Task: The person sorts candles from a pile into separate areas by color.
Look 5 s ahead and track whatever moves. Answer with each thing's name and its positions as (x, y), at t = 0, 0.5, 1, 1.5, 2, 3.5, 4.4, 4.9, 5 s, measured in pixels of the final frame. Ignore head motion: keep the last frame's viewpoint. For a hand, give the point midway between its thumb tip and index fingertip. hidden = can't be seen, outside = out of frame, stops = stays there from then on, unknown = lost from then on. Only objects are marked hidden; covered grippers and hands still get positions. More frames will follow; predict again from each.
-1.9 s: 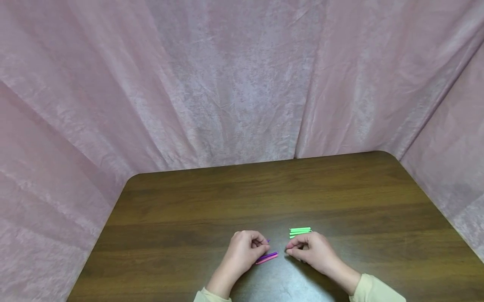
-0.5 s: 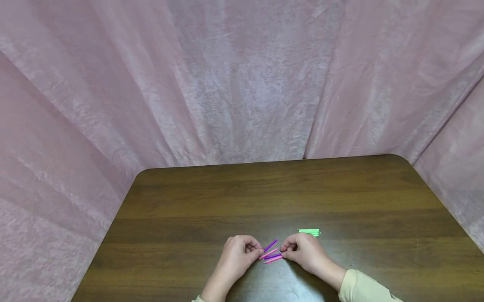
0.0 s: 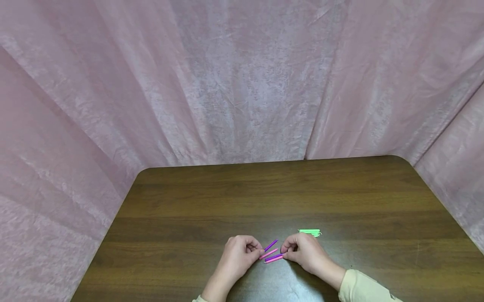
purple candle: (274, 258) (274, 258) (274, 255) (279, 247) (283, 242) (279, 230) stops
right hand: (281, 254) (281, 256) (282, 252) (286, 245) (289, 240) (285, 227) stops

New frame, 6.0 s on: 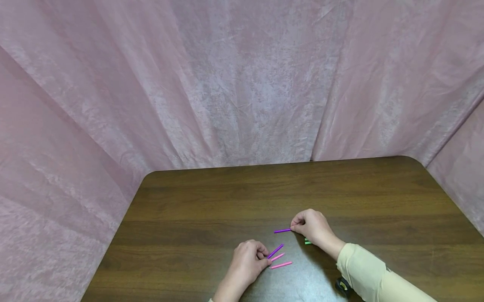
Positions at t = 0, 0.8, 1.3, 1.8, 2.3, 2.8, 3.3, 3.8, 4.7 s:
purple candle: (276, 251) (276, 251) (276, 251) (276, 251) (278, 252) (278, 254) (277, 248) (279, 244) (283, 230)
left hand: (267, 258) (267, 257) (268, 258) (268, 258) (267, 258) (267, 258) (266, 252) (268, 246) (271, 231)
right hand: (290, 228) (291, 227) (294, 230) (295, 231) (296, 232) (297, 235) (296, 242) (297, 248) (291, 260)

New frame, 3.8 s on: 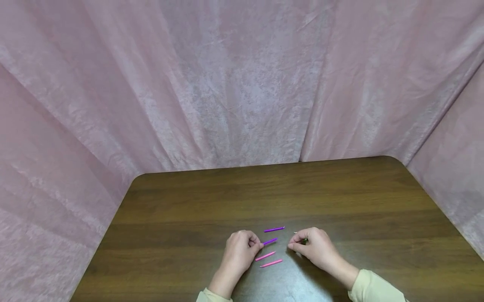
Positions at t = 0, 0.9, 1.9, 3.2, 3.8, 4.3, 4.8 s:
purple candle: (269, 242) (273, 228) (273, 226) (274, 228) (274, 227) (270, 227) (270, 227)
left hand: (258, 245) (261, 230) (263, 226) (263, 226) (261, 228) (260, 233) (257, 241)
right hand: (287, 246) (281, 257) (279, 258) stops

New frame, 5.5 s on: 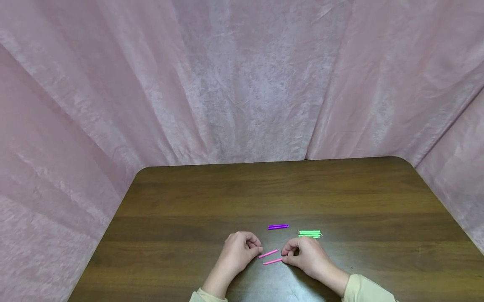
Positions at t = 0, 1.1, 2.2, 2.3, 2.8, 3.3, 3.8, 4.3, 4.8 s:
pink candle: (273, 262) (273, 259) (261, 239) (259, 239) (255, 241) stops
left hand: (258, 248) (257, 254) stops
right hand: (280, 257) (281, 257) (268, 238) (266, 238) (260, 239) (258, 240) (258, 241) (262, 241) (271, 243)

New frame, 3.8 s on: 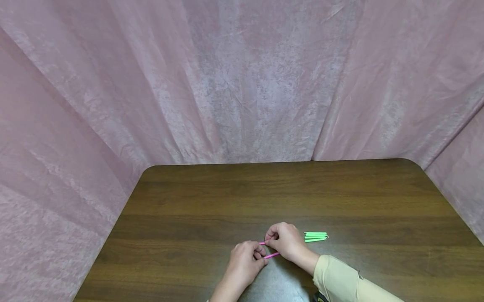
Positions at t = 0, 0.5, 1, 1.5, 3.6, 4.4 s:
pink candle: (272, 255) (273, 255) (275, 254) (275, 253) (259, 240) (259, 240)
left hand: (263, 259) (263, 258) (264, 257) (263, 256) (246, 239) (247, 239)
right hand: (264, 242) (268, 241) (278, 244) (285, 246) (289, 259) (289, 259)

